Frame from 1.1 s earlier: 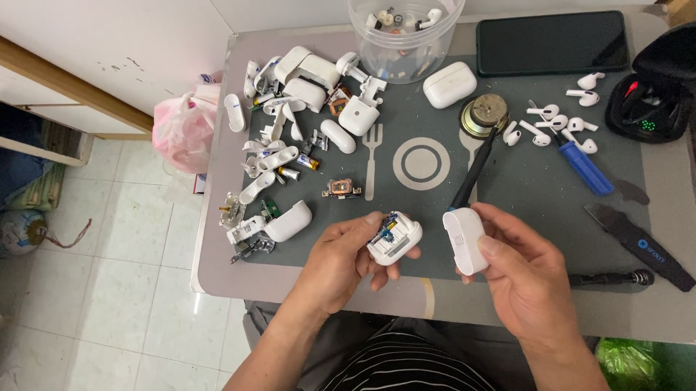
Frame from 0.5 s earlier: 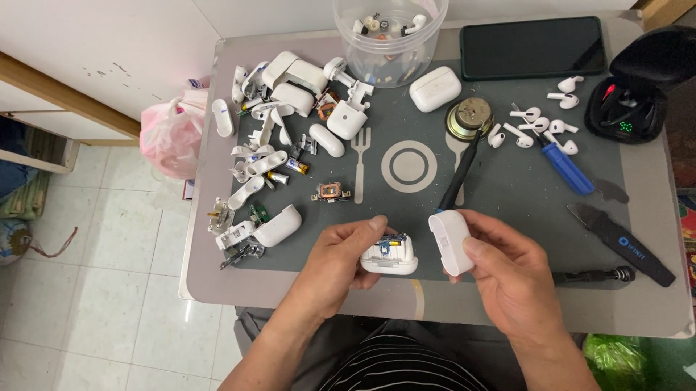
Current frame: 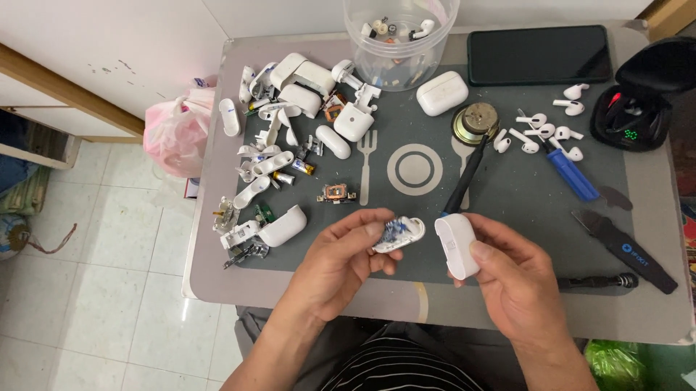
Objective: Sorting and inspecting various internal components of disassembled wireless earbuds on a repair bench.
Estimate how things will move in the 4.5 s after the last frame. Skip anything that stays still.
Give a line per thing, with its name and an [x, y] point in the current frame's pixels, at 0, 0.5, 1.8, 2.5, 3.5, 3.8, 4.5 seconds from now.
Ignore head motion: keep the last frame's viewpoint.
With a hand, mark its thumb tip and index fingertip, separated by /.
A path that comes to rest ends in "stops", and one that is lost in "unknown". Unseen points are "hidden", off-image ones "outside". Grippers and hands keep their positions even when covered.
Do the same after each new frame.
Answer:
white earbud case inner assembly with lid: [398, 234] [410, 228] [438, 224] [419, 222] [415, 226] [416, 228] [436, 234]
white earbud case outer shell: [457, 245] [455, 243] [455, 244] [478, 260] [451, 248] stops
left hand: [381, 229]/[394, 217] [400, 227]/[400, 199] [438, 239]/[439, 204] [403, 216]/[410, 195] [419, 257]/[407, 208] [419, 254]/[404, 211] [433, 260]/[428, 221]
right hand: [476, 248]/[464, 218] [473, 247]/[465, 215] [454, 257]/[458, 214] [502, 254]/[469, 215] [459, 259]/[466, 217] stops

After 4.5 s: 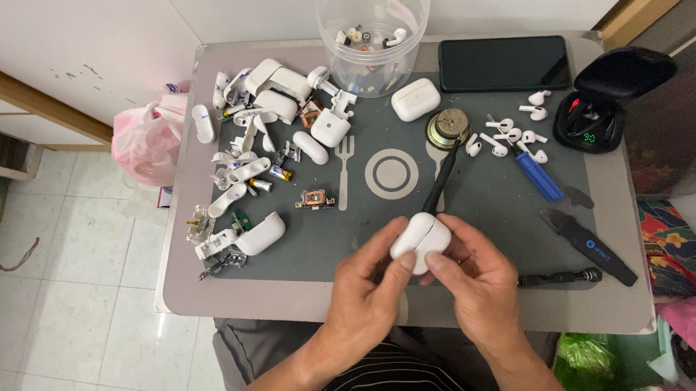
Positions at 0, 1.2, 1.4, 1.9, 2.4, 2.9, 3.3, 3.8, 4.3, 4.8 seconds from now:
white earbud case inner assembly with lid: [413, 236] [400, 258] [398, 251] [387, 256] [378, 255] [386, 257] [384, 260] [393, 256] [392, 190] [396, 125]
white earbud case outer shell: [428, 249] [401, 270] [398, 264] [405, 255] [402, 256] [407, 258] [406, 261] [414, 260] [407, 199] [396, 136]
left hand: [411, 261]/[406, 223] [392, 280]/[394, 236] [392, 280]/[390, 231] [379, 260]/[392, 238] [385, 267]/[378, 241] [392, 270]/[394, 250] [401, 280]/[388, 237] [390, 266]/[394, 234] [396, 206]/[391, 174] [379, 114]/[394, 97]
right hand: [432, 260]/[441, 219] [406, 273]/[408, 246] [407, 271]/[407, 232] [413, 261]/[395, 281] [401, 272]/[394, 264] [404, 277]/[400, 255] [402, 277]/[401, 257] [411, 274]/[401, 260] [403, 274]/[393, 256] [404, 272]/[392, 259]

